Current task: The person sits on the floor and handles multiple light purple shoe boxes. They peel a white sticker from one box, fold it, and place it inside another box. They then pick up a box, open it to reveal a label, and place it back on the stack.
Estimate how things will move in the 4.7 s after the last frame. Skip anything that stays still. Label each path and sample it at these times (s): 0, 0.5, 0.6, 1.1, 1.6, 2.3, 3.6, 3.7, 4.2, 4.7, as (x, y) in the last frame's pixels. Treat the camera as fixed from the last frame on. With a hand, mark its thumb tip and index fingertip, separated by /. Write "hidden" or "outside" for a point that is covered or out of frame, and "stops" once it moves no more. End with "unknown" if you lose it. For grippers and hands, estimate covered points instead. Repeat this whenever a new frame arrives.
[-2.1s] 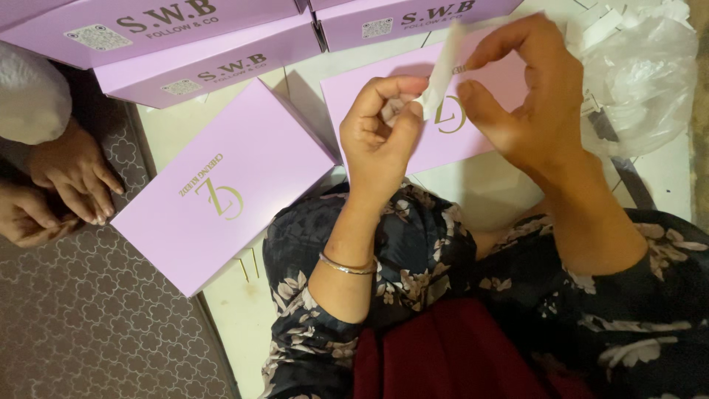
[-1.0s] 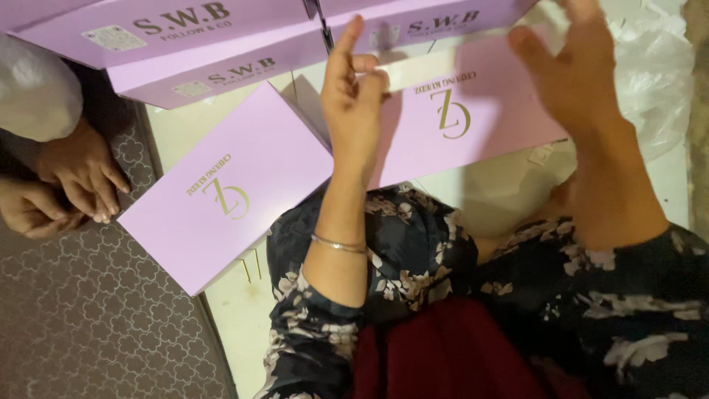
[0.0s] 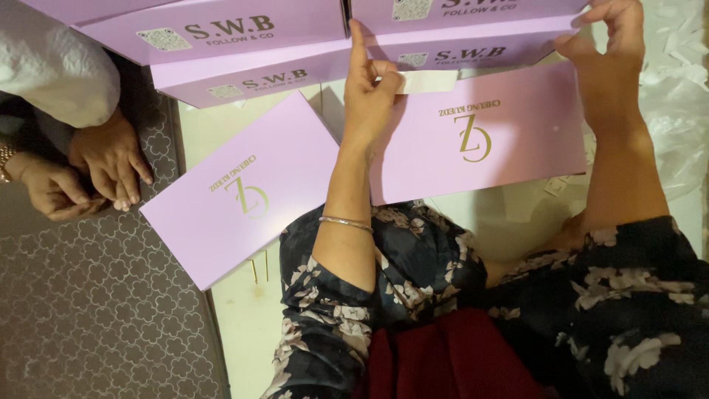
white sticker strip: (427, 82) (469, 110) (482, 129) (484, 144) (469, 141) (468, 147) (469, 146) (473, 146) (467, 138) (473, 135)
left hand: (395, 76)/(355, 25) (447, 116)/(428, 66) (462, 134)/(445, 79) (466, 144)/(451, 85) (461, 144)/(437, 77) (466, 149)/(449, 86) (468, 151)/(449, 85) (467, 151)/(445, 83) (460, 141)/(423, 75) (471, 146)/(448, 79)
right hand: (561, 45)/(589, 23) (526, 114)/(536, 81) (516, 143)/(523, 102) (499, 139)/(503, 127) (494, 142)/(493, 141) (490, 142)/(493, 145) (491, 142)/(492, 145) (493, 141)/(496, 141) (495, 145)/(490, 141) (495, 141)/(495, 146)

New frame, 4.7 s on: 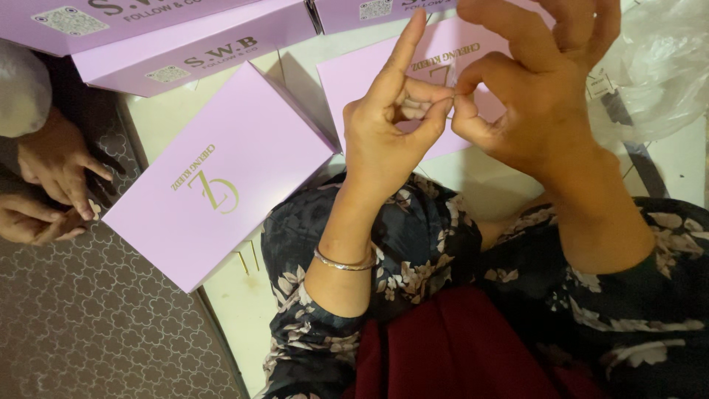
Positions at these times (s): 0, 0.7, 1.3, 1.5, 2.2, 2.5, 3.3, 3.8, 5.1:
white sticker strip: (451, 89) (448, 77) (462, 91) (462, 97) (484, 99) (488, 97) (437, 54) (442, 74) (434, 52)
left hand: (449, 102)/(413, 27) (453, 104)/(422, 28) (436, 98)/(389, 18) (434, 99)/(391, 19) (437, 119)/(416, 31) (437, 115)/(415, 31) (440, 93)/(378, 33) (445, 97)/(402, 24) (444, 95)/(411, 33)
right hand: (477, 92)/(477, 98) (469, 97)/(475, 96) (501, 59)/(486, 65) (473, 97)/(460, 50) (480, 97)/(467, 46) (482, 95)/(470, 45) (466, 90)/(471, 75) (471, 93)/(471, 88) (466, 89)/(466, 92)

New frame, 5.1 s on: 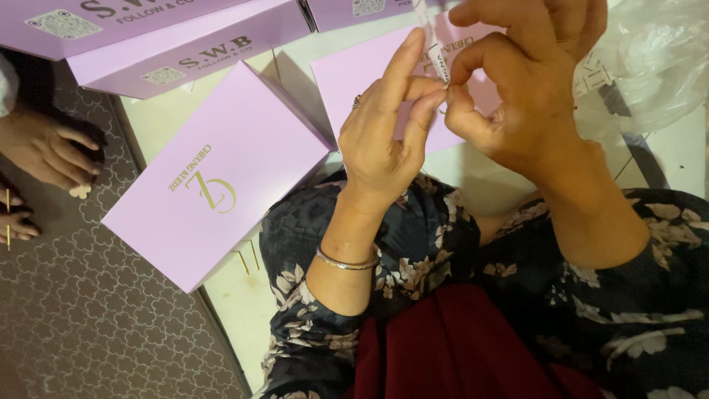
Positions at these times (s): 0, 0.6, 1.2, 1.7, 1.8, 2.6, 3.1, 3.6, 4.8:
white sticker strip: (433, 47) (443, 44) (450, 52) (433, 51) (433, 51) (436, 64) (430, 62) (447, 86) (434, 67)
left hand: (444, 89)/(412, 28) (434, 87)/(376, 23) (440, 97)/(366, 16) (432, 90)/(364, 22) (436, 88)/(372, 16) (442, 96)/outside (444, 93)/(399, 4) (439, 97)/(383, 13) (439, 97)/outside
right hand: (465, 83)/(466, 86) (462, 96)/(465, 91) (470, 92)/(471, 92) (468, 82)/(463, 79) (469, 82)/(464, 81) (467, 88)/(471, 92) (469, 83)/(471, 89) (487, 57)/(495, 58) (469, 91)/(467, 90)

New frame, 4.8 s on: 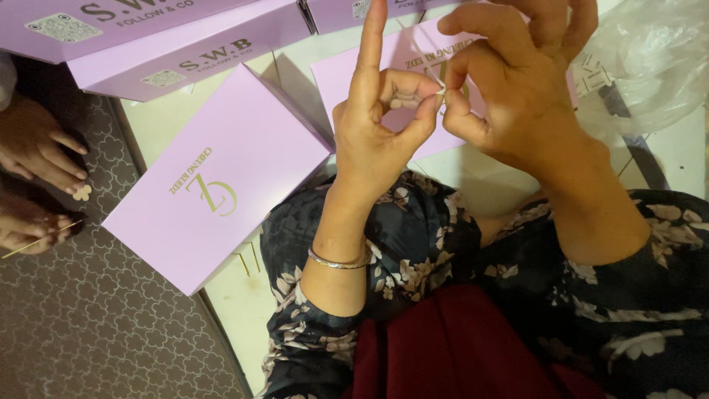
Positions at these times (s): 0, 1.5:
white sticker strip: (434, 69) (437, 48)
left hand: (439, 99)/outside (422, 96)/(351, 16)
right hand: (469, 93)/(467, 91) (555, 23)/(541, 35)

